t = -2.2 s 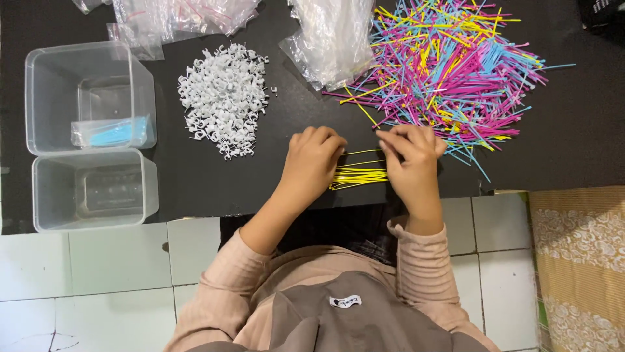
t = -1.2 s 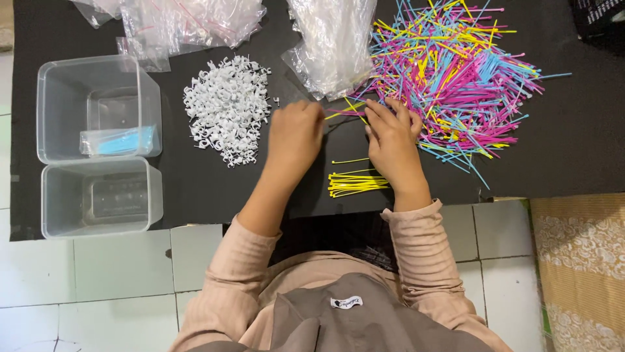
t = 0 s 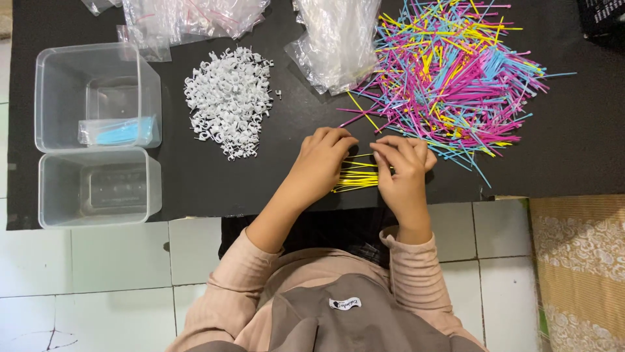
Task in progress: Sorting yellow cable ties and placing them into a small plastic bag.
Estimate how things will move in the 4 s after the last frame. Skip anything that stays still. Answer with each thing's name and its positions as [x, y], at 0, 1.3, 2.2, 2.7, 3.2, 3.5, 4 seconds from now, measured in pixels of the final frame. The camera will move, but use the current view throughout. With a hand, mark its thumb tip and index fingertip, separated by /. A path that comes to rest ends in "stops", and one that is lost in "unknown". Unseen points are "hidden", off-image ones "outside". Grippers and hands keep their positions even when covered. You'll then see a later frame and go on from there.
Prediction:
yellow cable tie: [363, 111] [378, 91] [368, 156] hidden hidden hidden hidden
left hand: [345, 154]/[355, 144] [350, 140]/[350, 120] [356, 209]/[356, 162] [354, 184]/[358, 165] [411, 147]/[411, 138] [414, 145]/[414, 138] [412, 145]/[411, 145]
right hand: [375, 152]/[371, 147] [384, 80]/[381, 87] [390, 167]/[380, 158] [414, 161]/[407, 156] [436, 151]/[434, 144] [426, 152]/[429, 143] [427, 152]/[430, 144]

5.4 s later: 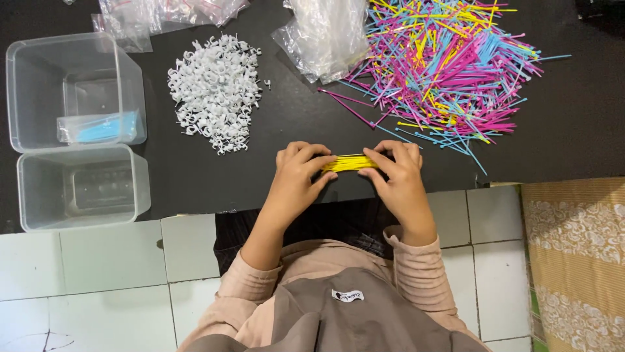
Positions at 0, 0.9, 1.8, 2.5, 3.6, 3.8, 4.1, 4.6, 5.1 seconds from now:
bundle of yellow cable ties: [349, 163] [334, 156] stops
small clear plastic bag: hidden hidden [325, 25] [341, 4] [330, 142] [323, 168] [310, 186] [291, 190] [289, 200]
left hand: [335, 176]/[335, 160] [306, 173]/[308, 158] [310, 60]/[302, 9] [309, 38]/[316, 21] [292, 180]/[266, 129] [298, 194]/[290, 178] [300, 229]/[293, 229] [284, 233]/[279, 243] [297, 245]/[296, 253]
right hand: [360, 169]/[364, 151] [359, 158]/[357, 145] [336, 69]/[322, 47] [324, 63]/[343, 10] [356, 161]/[342, 171] [329, 204]/[336, 199] [325, 227]/[334, 219] [305, 239]/[317, 242] [324, 227]/[332, 233]

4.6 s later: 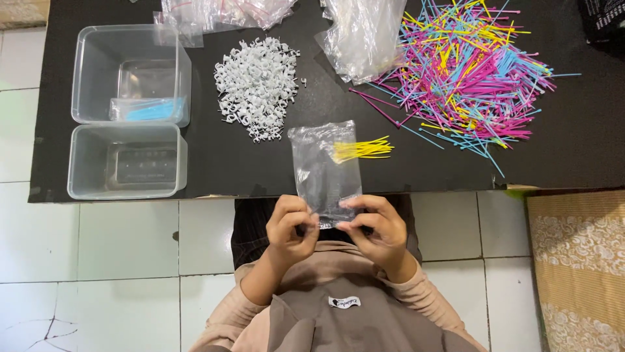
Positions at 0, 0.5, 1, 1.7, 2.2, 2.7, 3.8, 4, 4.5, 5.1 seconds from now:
small clear plastic bag: [326, 173] [322, 184] [320, 181] [349, 196] [330, 179] [326, 136] [331, 129] [330, 126] [320, 155] [326, 153]
left hand: [317, 213]/[312, 222] [329, 226]/[328, 233] [330, 213]/[326, 214] [323, 217]/[329, 218] [315, 196]/[303, 198] [322, 168]/[316, 178] [310, 164]/[304, 168] [321, 171]/[314, 172] [291, 139]/[295, 133] [287, 148]/[291, 148]
right hand: [337, 220]/[348, 223] [354, 213]/[361, 218] [355, 208]/[352, 205] [378, 202]/[393, 198] [349, 203]/[374, 185] [355, 155]/[371, 162] [356, 160]/[364, 165] [365, 154]/[370, 161] [357, 152]/[360, 159] [359, 170]/[362, 151]

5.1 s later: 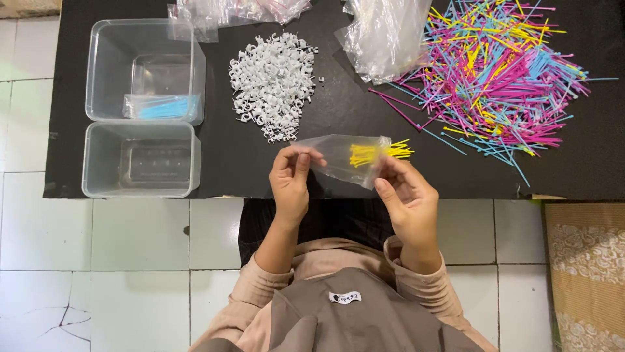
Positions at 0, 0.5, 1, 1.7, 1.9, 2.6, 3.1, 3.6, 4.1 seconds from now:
small clear plastic bag: [344, 159] [340, 176] [344, 181] [341, 180] [344, 183] [336, 181] [324, 146] [309, 165] [303, 147]
left hand: [303, 153]/[307, 152] [311, 159]/[313, 150] [307, 166]/[313, 165] [306, 165]/[317, 162] [315, 173]/[317, 166] [300, 168]/[305, 153] [272, 154]/[285, 153] [263, 152]/[272, 152] [262, 153]/[267, 150]
right hand: [378, 178]/[382, 158] [418, 247]/[358, 178] [452, 200]/[368, 171] [409, 231]/[364, 188] [438, 233]/[375, 185] [449, 272]/[372, 182] [417, 172]/[411, 151] [399, 159]/[400, 151] [392, 158]/[393, 161]

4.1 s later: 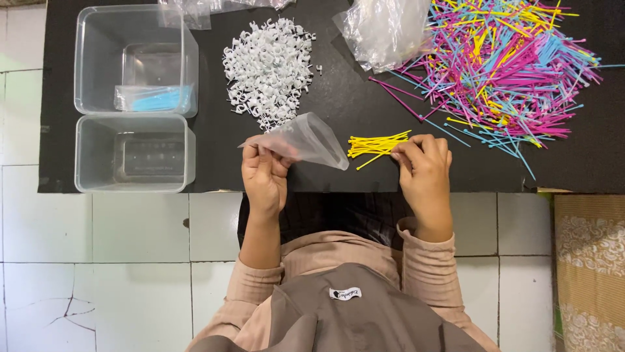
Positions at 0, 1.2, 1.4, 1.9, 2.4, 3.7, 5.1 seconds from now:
small clear plastic bag: [303, 141] [315, 140] [318, 140] [335, 141] [336, 152] [312, 153] [340, 165]
yellow cable tie: [374, 158] [382, 154] [382, 154] [345, 160] [337, 164] [335, 161] [341, 166]
left hand: [260, 147]/[265, 143] [264, 147]/[273, 148] [269, 146]/[277, 147] [292, 148]/[296, 142] [290, 146]/[300, 145] [255, 151]/[269, 148] [286, 150]/[301, 154]
right hand: [394, 151]/[395, 155] [413, 152]/[413, 151] [412, 158]/[410, 159] [382, 158]/[369, 154] [358, 177]/[361, 177] [397, 155]/[401, 154] [380, 169]/[377, 178]

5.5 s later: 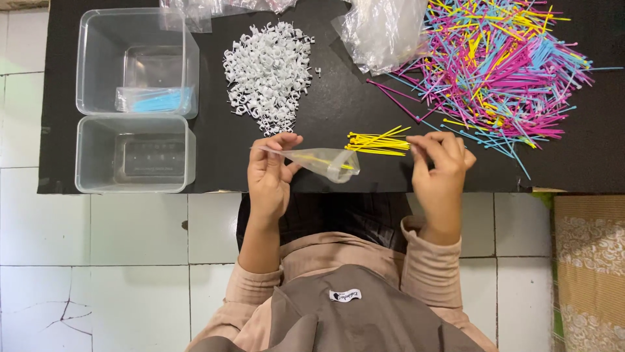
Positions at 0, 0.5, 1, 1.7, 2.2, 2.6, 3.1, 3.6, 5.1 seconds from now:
small clear plastic bag: [317, 162] [307, 153] [308, 151] [309, 151] [341, 164] [328, 158] [291, 146] [298, 147] [304, 152]
few yellow cable ties: hidden hidden hidden hidden hidden hidden hidden [377, 153] [385, 166]
left hand: [270, 148]/[277, 152] [261, 144]/[267, 145] [260, 143]/[267, 143] [262, 145]/[268, 144] [293, 150]/[301, 150] [280, 148]/[289, 147] [248, 147]/[252, 144] [255, 146]/[260, 144] [262, 148]/[268, 147]
right hand: [411, 147]/[409, 142] [395, 131]/[394, 127] [410, 144]/[412, 143] [419, 149]/[419, 151] [391, 166]/[384, 169] [387, 166]/[381, 161] [396, 153]/[402, 147] [403, 148]/[405, 150] [417, 152]/[422, 145]

